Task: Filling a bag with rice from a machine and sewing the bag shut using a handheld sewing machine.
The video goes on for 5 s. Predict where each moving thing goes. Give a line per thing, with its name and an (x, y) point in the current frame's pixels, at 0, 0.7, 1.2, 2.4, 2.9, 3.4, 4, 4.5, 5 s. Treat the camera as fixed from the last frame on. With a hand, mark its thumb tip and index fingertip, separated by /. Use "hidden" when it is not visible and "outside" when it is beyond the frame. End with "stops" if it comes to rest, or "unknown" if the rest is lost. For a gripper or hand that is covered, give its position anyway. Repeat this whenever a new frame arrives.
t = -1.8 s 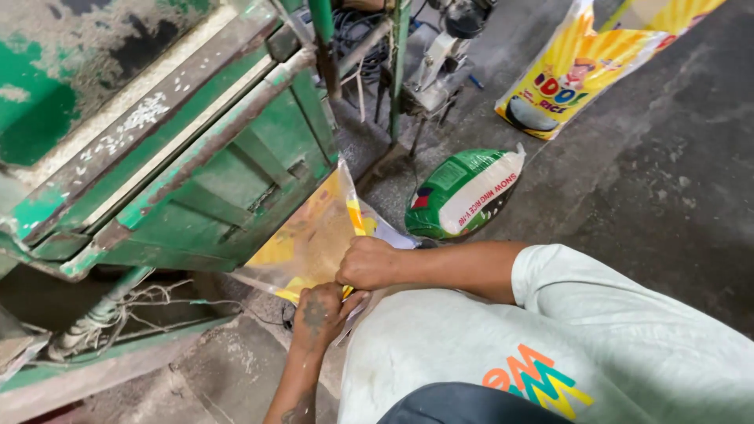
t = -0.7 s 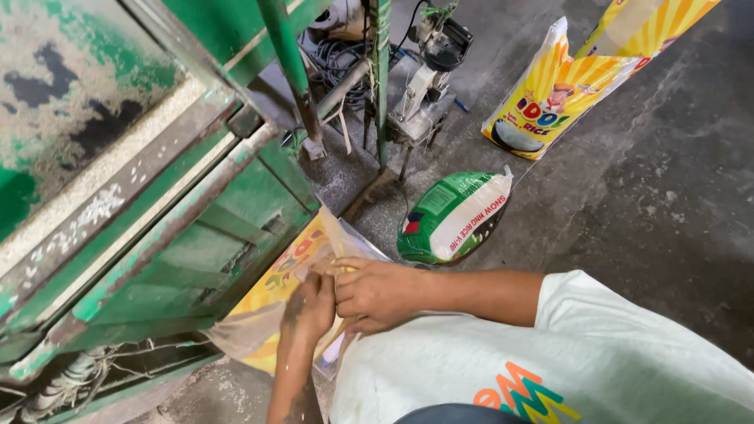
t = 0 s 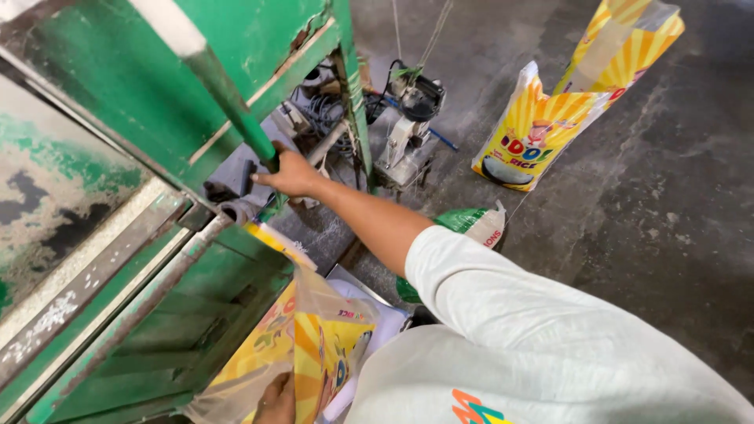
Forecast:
green metal machine lever: (224, 92) (250, 98) (241, 96) (247, 101) (243, 97) (241, 105) (280, 141) (241, 118) (215, 125)
left hand: (295, 372)/(292, 373) (337, 392)/(335, 383) (334, 390)/(331, 372) (337, 373)/(335, 357) unknown
right hand: (251, 178)/(263, 146) (270, 176)/(283, 166) (273, 182)/(288, 154) (274, 181)/(286, 166) (279, 184)/(294, 166) (274, 187)/(288, 173) (295, 191)/(310, 173) (291, 205)/(300, 175) (606, 15)/(629, 20)

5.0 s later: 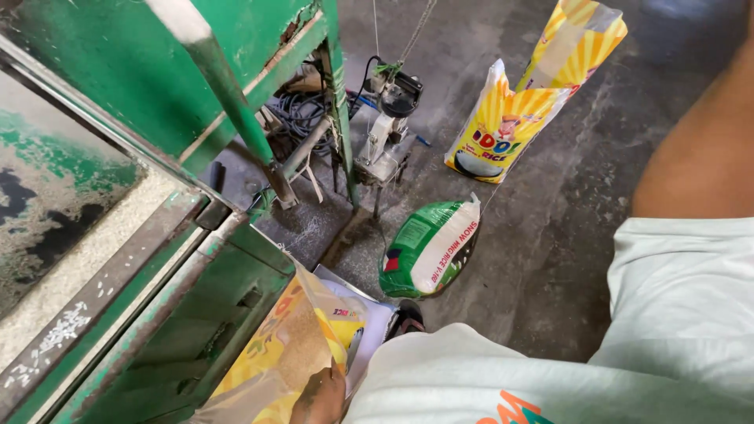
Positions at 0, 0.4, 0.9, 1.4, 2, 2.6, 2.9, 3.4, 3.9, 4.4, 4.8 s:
green metal machine lever: (231, 100) (231, 100) (231, 100) (231, 100) (247, 108) (261, 111) (249, 103) (260, 113) (239, 105) (259, 104) (250, 98)
left hand: (337, 377)/(332, 371) (337, 377)/(330, 359) (337, 391)/(332, 369) (346, 368)/(343, 370) (352, 361)/(349, 377) (349, 368)/(343, 354) (350, 366)/(349, 373) (348, 372)/(343, 360) (344, 390)/(338, 364) (342, 369)/(339, 371) (344, 380)/(339, 358)
right hand: outside/(637, 4) (368, 178)/(360, 134) (414, 140)/(411, 123) (261, 233)/(250, 235) (266, 169)/(285, 142) (279, 178)/(293, 174) (261, 169)/(273, 162) (276, 180)/(293, 176) (257, 179)/(271, 167) (280, 187)/(303, 190) (257, 170)/(275, 171)

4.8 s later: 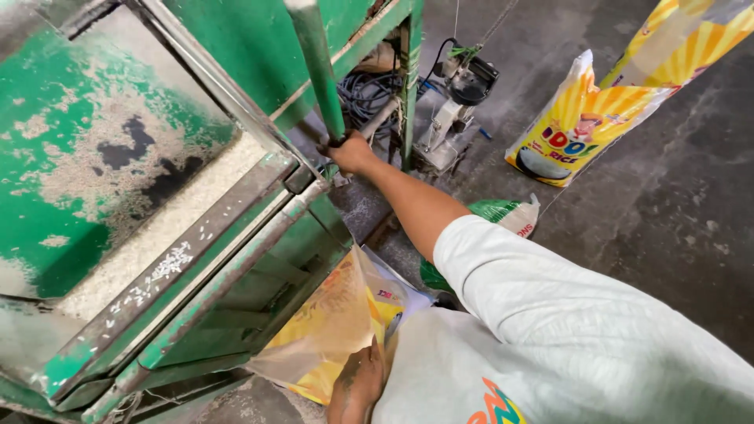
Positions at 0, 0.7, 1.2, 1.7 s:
green metal machine lever: (322, 73) (324, 76) (333, 92) (352, 116)
left hand: (372, 358)/(369, 337) (373, 351)/(368, 337) (379, 342)/(379, 361) (376, 337)/(378, 358)
right hand: (315, 146)/(331, 148) (334, 163)/(348, 162) (330, 149)/(341, 139) (348, 162)/(352, 156)

